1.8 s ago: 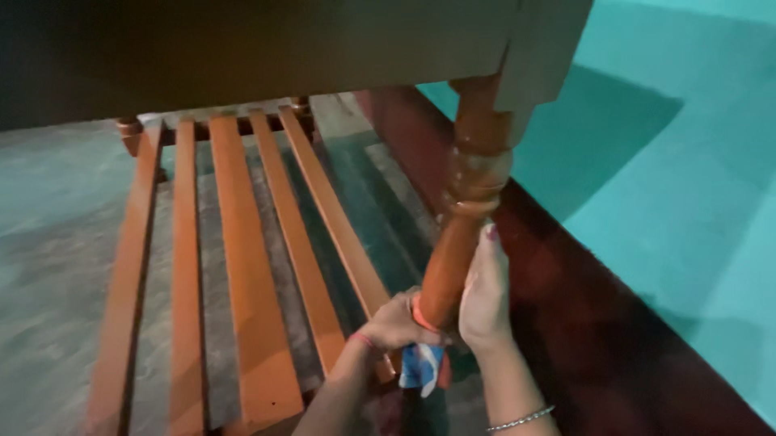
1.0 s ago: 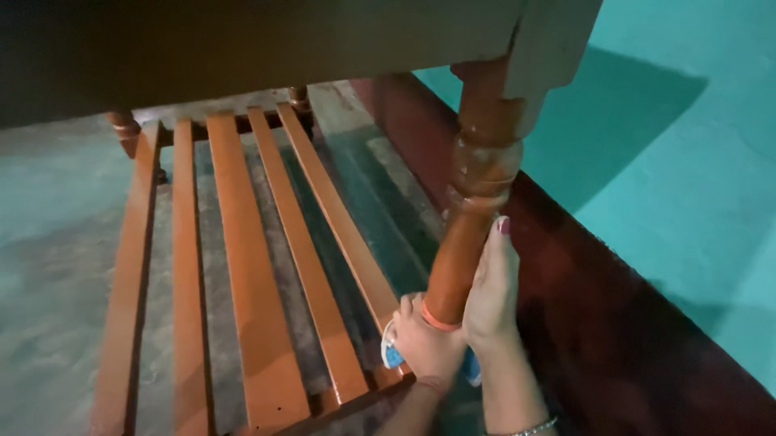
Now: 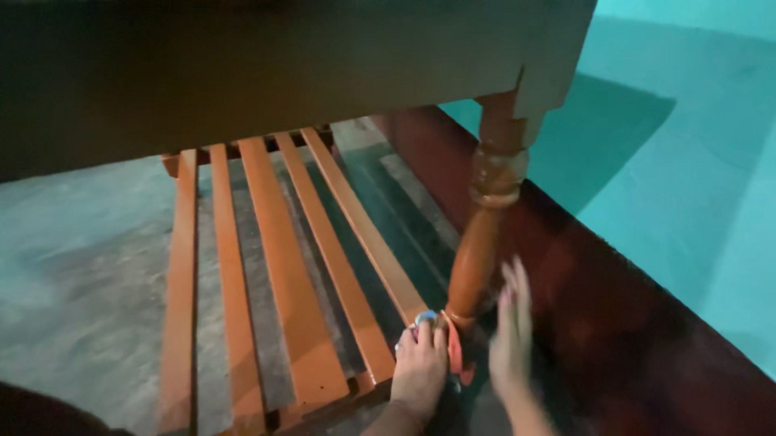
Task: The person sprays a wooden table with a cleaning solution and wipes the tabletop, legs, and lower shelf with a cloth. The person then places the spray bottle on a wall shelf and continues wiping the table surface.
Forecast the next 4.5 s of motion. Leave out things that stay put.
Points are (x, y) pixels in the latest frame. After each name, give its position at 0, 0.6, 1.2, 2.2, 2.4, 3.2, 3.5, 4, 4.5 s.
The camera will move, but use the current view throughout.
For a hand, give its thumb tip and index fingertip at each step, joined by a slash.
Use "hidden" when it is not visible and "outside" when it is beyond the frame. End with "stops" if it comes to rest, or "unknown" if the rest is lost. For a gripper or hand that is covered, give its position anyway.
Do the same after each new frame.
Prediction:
multicolored striped cloth: (444, 339) (505, 365) (472, 340) (452, 373) (455, 363) (424, 423) (458, 371) (423, 332) (384, 285)
left hand: (438, 352)/(432, 318) (421, 325)/(404, 307) (403, 345)/(392, 316) (405, 345)/(392, 321) (404, 340)/(391, 317) (404, 335)/(393, 314) (400, 338)/(390, 315) (394, 330)/(383, 300) (345, 343)/(329, 315)
right hand: (513, 293)/(516, 263) (492, 372)/(521, 359) (474, 314)/(461, 312) (467, 361)/(464, 353) (473, 346)/(466, 340) (437, 396)/(433, 391) (475, 363)/(480, 359) (414, 362)/(415, 332) (367, 311)/(368, 285)

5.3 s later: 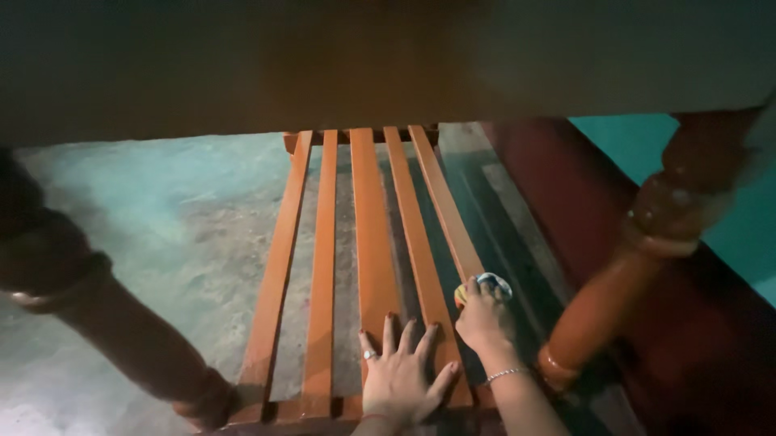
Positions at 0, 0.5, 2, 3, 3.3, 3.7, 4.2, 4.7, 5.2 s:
multicolored striped cloth: (485, 286) (517, 338) (488, 374) (432, 293) (439, 327) (452, 361) (476, 418) (433, 411) (399, 359)
left hand: (453, 367)/(429, 325) (447, 364)/(402, 324) (434, 375)/(401, 339) (411, 363)/(400, 334) (411, 369)/(395, 336) (411, 392)/(389, 351) (405, 401)/(388, 358) (405, 402)/(388, 358) (335, 372)/(334, 343)
right hand: (468, 308)/(473, 276) (502, 359)/(499, 331) (486, 388)/(500, 340) (425, 307)/(449, 289) (434, 339)/(456, 332) (443, 377)/(470, 363) (464, 434)/(480, 399) outside/(426, 396) (385, 395)/(405, 346)

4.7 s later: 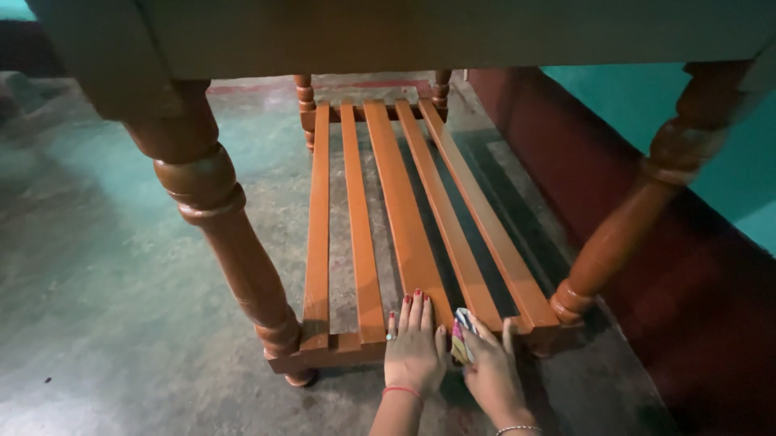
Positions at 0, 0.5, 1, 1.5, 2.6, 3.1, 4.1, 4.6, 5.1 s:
multicolored striped cloth: (463, 335) (431, 296) (397, 236) (408, 263) (409, 305) (387, 240) (408, 305) (377, 317) (395, 360)
left hand: (440, 329)/(422, 297) (379, 308)/(375, 287) (383, 297)/(366, 273) (382, 298)/(367, 274) (421, 324)/(406, 289) (415, 260)/(414, 239) (419, 326)/(410, 298) (407, 340)/(391, 309) (420, 363)/(408, 347)
right hand: (473, 362)/(457, 324) (422, 326)/(436, 287) (383, 270)/(385, 234) (395, 281)/(426, 261) (478, 288)/(442, 281) (433, 303)/(443, 279) (446, 321)/(451, 292) (443, 328)/(447, 300) (447, 334)/(449, 301)

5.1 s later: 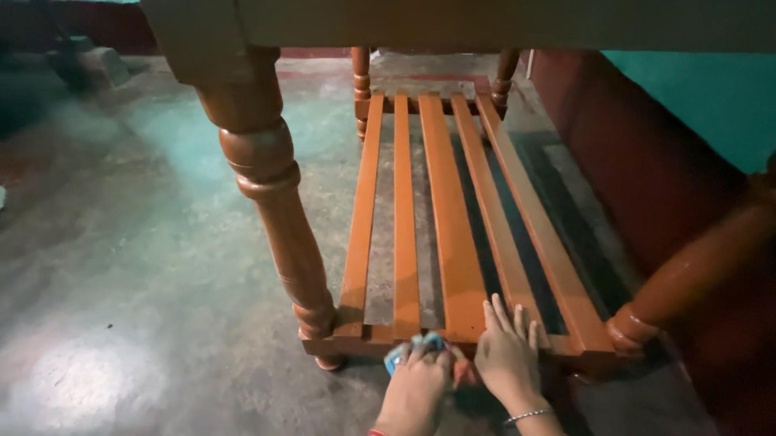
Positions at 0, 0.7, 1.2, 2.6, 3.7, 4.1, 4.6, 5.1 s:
multicolored striped cloth: (427, 355) (402, 242) (400, 217) (349, 271) (344, 324) (374, 372) (377, 346) (457, 354)
left hand: (454, 362)/(442, 343) (418, 286)/(423, 244) (410, 232)/(411, 218) (372, 299)/(364, 266) (378, 338)/(378, 314) (376, 399)/(363, 374) (380, 353)/(357, 343) (467, 362)/(450, 355)
right hand: (485, 336)/(490, 301) (443, 307)/(449, 276) (447, 309)/(451, 279) (442, 320)/(456, 292) (441, 330)/(455, 299) (444, 369)/(466, 334) (470, 364)/(469, 357) (481, 364)/(475, 358)

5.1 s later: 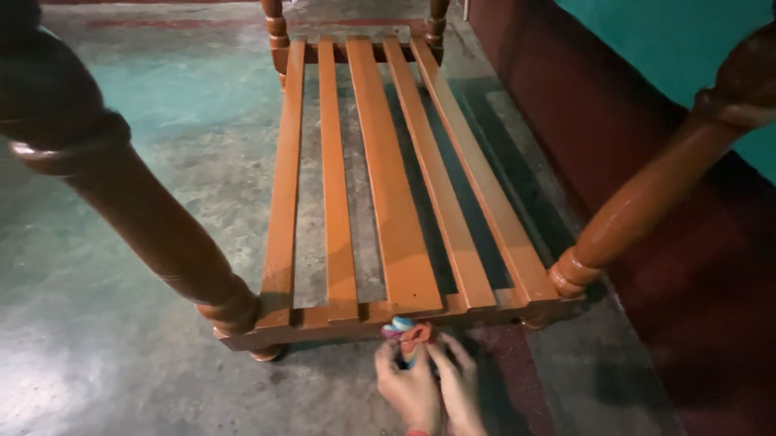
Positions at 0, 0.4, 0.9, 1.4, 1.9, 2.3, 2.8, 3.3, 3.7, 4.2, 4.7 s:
multicolored striped cloth: (409, 335) (473, 329) (529, 328) (524, 330) (452, 341) (375, 353) (268, 379) (12, 346) hidden outside hidden
left hand: (419, 343)/(400, 338) (480, 335)/(471, 321) (526, 336)/(522, 327) (447, 359)/(450, 334) (351, 368)/(351, 352) (252, 372)/(248, 354) (221, 382)/(222, 363) (132, 418)/outside unknown
right hand: (435, 342)/(428, 336) (498, 340)/(496, 332) (536, 348)/(537, 332) (518, 327)/(544, 313) (464, 330)/(460, 323) (401, 339)/(398, 333) (289, 386)/(276, 371) (323, 289)/(239, 265) outside outside outside

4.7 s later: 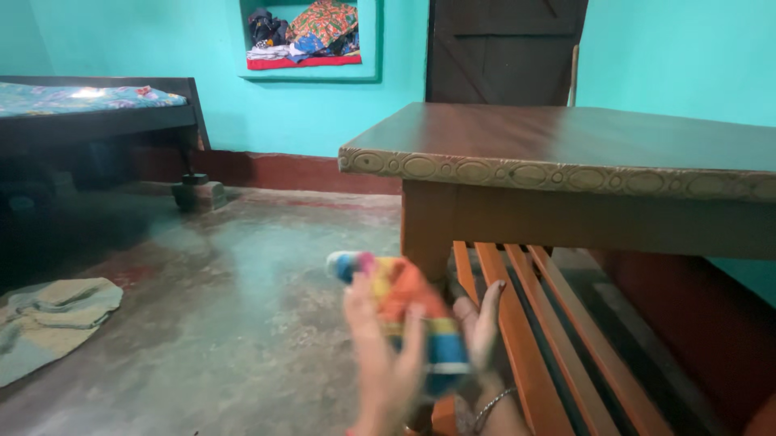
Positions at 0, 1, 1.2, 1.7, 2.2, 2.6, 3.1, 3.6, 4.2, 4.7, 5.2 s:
multicolored striped cloth: (403, 312) (428, 300) (447, 319) (485, 308) (436, 307) (444, 301) (436, 387) (421, 323) (416, 338) (419, 367) (414, 320)
left hand: (415, 312)/(361, 276) (457, 319)/(400, 274) (483, 369)/(448, 305) (385, 298)/(390, 280) (380, 282)/(401, 279) (379, 295)/(400, 301) (424, 368)/(404, 345) (439, 328)/(415, 307) (428, 371)/(439, 349) (426, 405)/(434, 385) (440, 364)/(448, 337)
right hand: (507, 278)/(424, 276) (483, 314)/(434, 301) (491, 357)/(459, 336) (493, 326)/(512, 302) (407, 305)/(418, 311) (408, 302)/(426, 312) (443, 374)/(449, 359) (488, 331)/(435, 307) (489, 322)/(425, 333) (472, 347)/(438, 348) (481, 362)/(432, 354)

